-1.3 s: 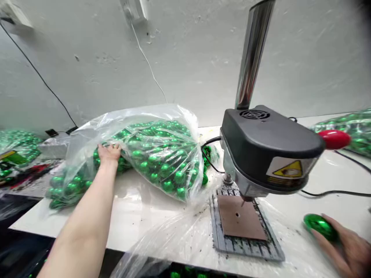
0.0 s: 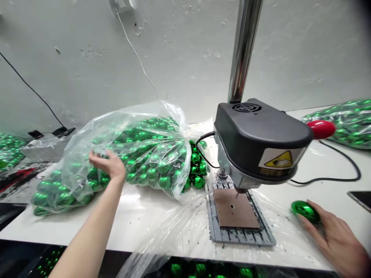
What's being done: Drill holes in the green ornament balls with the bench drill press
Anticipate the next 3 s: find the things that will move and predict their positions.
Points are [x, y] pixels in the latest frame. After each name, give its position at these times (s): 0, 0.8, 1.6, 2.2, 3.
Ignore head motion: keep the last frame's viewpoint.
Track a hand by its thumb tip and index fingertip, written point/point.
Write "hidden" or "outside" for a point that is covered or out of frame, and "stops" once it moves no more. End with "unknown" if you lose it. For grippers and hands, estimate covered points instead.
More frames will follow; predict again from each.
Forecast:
green ornament ball: [305, 212] [301, 206] [227, 240] [213, 229] [208, 195]
drill press lever with red knob: [316, 130] [316, 130] [316, 130] [316, 130] [322, 142]
clear plastic bag of green balls: [119, 158] [124, 164] stops
left hand: [112, 145]/[105, 139] [172, 184]/[178, 175] [217, 223]/[221, 217] [207, 219]/[206, 211] [199, 187]/[204, 185]
right hand: [301, 219]/[304, 200] [297, 210]/[301, 193] [245, 263]/[245, 226] [276, 240]/[267, 230] [341, 88]/[322, 100]

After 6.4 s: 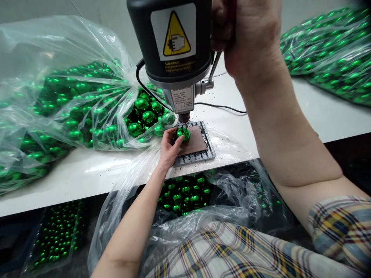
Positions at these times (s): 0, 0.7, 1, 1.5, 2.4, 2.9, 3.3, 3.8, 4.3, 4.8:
green ornament ball: [183, 134] [186, 135] [185, 135] [189, 137] [188, 137] [188, 138] [188, 137] [181, 143] hidden hidden
drill press lever with red knob: [219, 54] [219, 50] [220, 49] [220, 52] [211, 79] [209, 90] [214, 95] [214, 69] [210, 62] [212, 60]
left hand: [184, 137]/[178, 129] [191, 139]/[183, 128] [188, 137]/[181, 127] [193, 141]/[185, 130] [194, 142]/[185, 132] [193, 142]/[185, 132] [194, 142]/[185, 132] [188, 148]/[180, 139] [163, 118]/[165, 114] [168, 123]/[167, 113]
right hand: outside/[230, 8] outside/[226, 2] outside outside outside/[235, 61] [228, 78]/[239, 118] [220, 111]/[239, 128] outside/[240, 50] unknown

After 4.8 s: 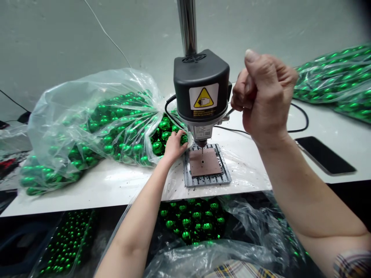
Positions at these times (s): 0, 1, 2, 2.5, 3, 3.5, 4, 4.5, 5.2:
green ornament ball: [183, 139] [183, 157] [195, 154] [203, 157] [204, 157] [205, 158] [201, 161] hidden hidden
drill press lever with red knob: [232, 110] [233, 113] [235, 113] [234, 112] [230, 120] [232, 125] [231, 115] stops
left hand: [186, 143]/[186, 134] [183, 153]/[176, 152] [199, 158]/[192, 148] [209, 164]/[202, 151] [210, 165]/[203, 151] [210, 164]/[204, 151] [207, 168]/[200, 156] [173, 139]/[173, 133] [185, 148]/[183, 145]
right hand: [248, 54]/[252, 96] [251, 54]/[255, 96] [260, 40]/[256, 93] [249, 46]/[255, 94] [259, 76]/[256, 121] [240, 132]/[257, 151] [246, 63]/[252, 108] [246, 52]/[251, 96] [263, 39]/[254, 96]

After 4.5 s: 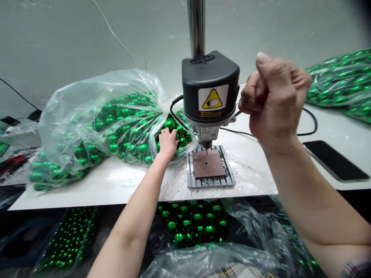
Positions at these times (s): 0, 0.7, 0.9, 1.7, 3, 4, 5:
green ornament ball: hidden [192, 153] [195, 153] [206, 158] [208, 159] hidden hidden
drill press lever with red knob: [238, 113] [241, 114] [242, 113] [242, 114] [239, 125] [240, 112] [242, 113]
left hand: [177, 140]/[177, 133] [189, 148]/[187, 145] [197, 152]/[189, 149] [210, 163]/[203, 152] [214, 165]/[205, 154] [170, 148]/[171, 145] [181, 147]/[188, 152]
right hand: [258, 53]/[261, 97] [278, 39]/[263, 98] [282, 42]/[264, 96] [269, 48]/[266, 96] [246, 131]/[264, 153] [259, 53]/[262, 97] [270, 52]/[263, 94]

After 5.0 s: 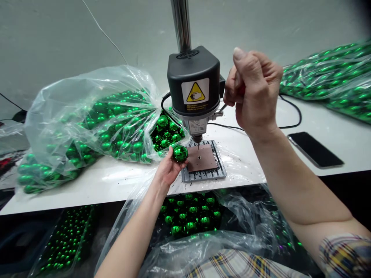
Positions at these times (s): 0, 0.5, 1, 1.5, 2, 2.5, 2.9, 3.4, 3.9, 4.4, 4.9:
green ornament ball: [180, 154] [190, 147] [193, 148] [198, 150] [201, 152] [200, 153] [201, 153] [200, 154] hidden hidden hidden
drill press lever with red knob: [224, 107] [225, 106] [226, 107] [225, 107] [225, 109] [222, 117] [223, 121] [224, 116] [222, 106] [222, 107] [222, 110]
left hand: [174, 143]/[181, 148] [191, 147]/[185, 142] [195, 149]/[190, 141] [202, 155]/[196, 145] [205, 157]/[197, 148] [206, 158]/[197, 149] [206, 158]/[197, 149] [205, 158]/[196, 149] [168, 141]/[168, 140] [175, 146]/[171, 136] [174, 142]/[176, 145]
right hand: [241, 48]/[242, 88] [244, 48]/[246, 88] [235, 48]/[245, 88] [239, 45]/[246, 87] [241, 43]/[245, 88] [232, 95]/[246, 122] [236, 127]/[246, 147] [242, 96]/[242, 129] [242, 37]/[239, 92] [239, 40]/[239, 92] [256, 35]/[240, 92]

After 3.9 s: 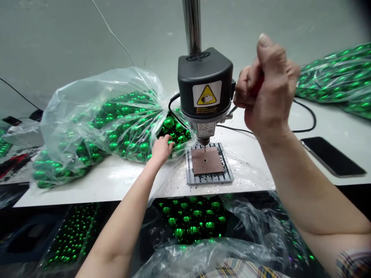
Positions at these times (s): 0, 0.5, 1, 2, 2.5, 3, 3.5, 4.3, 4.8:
green ornament ball: hidden hidden [184, 150] [205, 155] [207, 157] [207, 156] [206, 156] hidden hidden
drill press lever with red knob: [234, 109] [235, 110] [235, 113] [237, 113] [234, 120] [235, 125] [235, 126] [234, 109] [235, 109]
left hand: [174, 143]/[174, 141] [181, 147]/[177, 138] [181, 144]/[182, 146] [212, 161]/[203, 151] [212, 163]/[204, 152] [213, 163]/[205, 152] [212, 162]/[204, 152] [173, 150]/[177, 142] [176, 140]/[181, 140]
right hand: [260, 37]/[253, 95] [257, 41]/[253, 95] [280, 35]/[254, 95] [311, 38]/[257, 93] [260, 72]/[254, 111] [251, 121]/[260, 144] [238, 141]/[257, 158] [251, 45]/[254, 89] [252, 42]/[252, 89]

